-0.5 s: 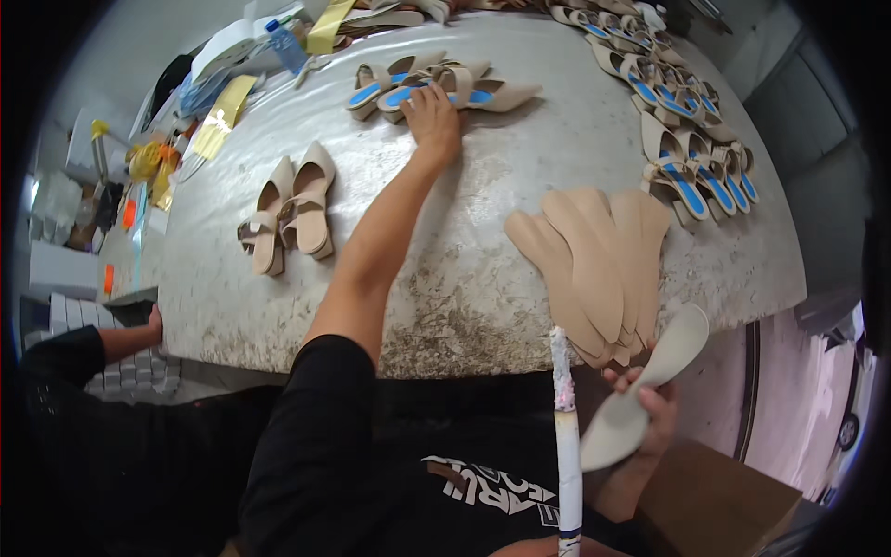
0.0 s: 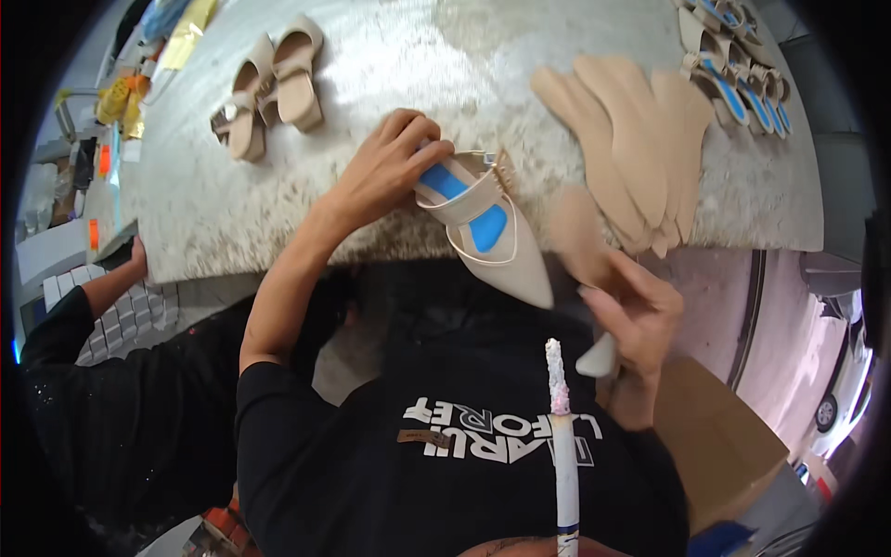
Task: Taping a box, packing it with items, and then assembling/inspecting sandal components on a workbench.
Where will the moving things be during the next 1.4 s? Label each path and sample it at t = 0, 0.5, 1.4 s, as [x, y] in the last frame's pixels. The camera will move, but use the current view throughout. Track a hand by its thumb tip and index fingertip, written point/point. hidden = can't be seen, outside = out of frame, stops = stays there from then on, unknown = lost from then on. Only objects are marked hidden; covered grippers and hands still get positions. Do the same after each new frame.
beige pointed-toe mule with buckle strap: [480, 223] [466, 209] [460, 194]
tan insole with pale underside: [590, 272] [463, 189] [442, 174]
left hand: [426, 187]/[449, 137] [381, 156]/[391, 109] [344, 124]/[414, 107]
right hand: [594, 295]/[608, 253] [509, 245]/[508, 215] [474, 214]/[471, 181]

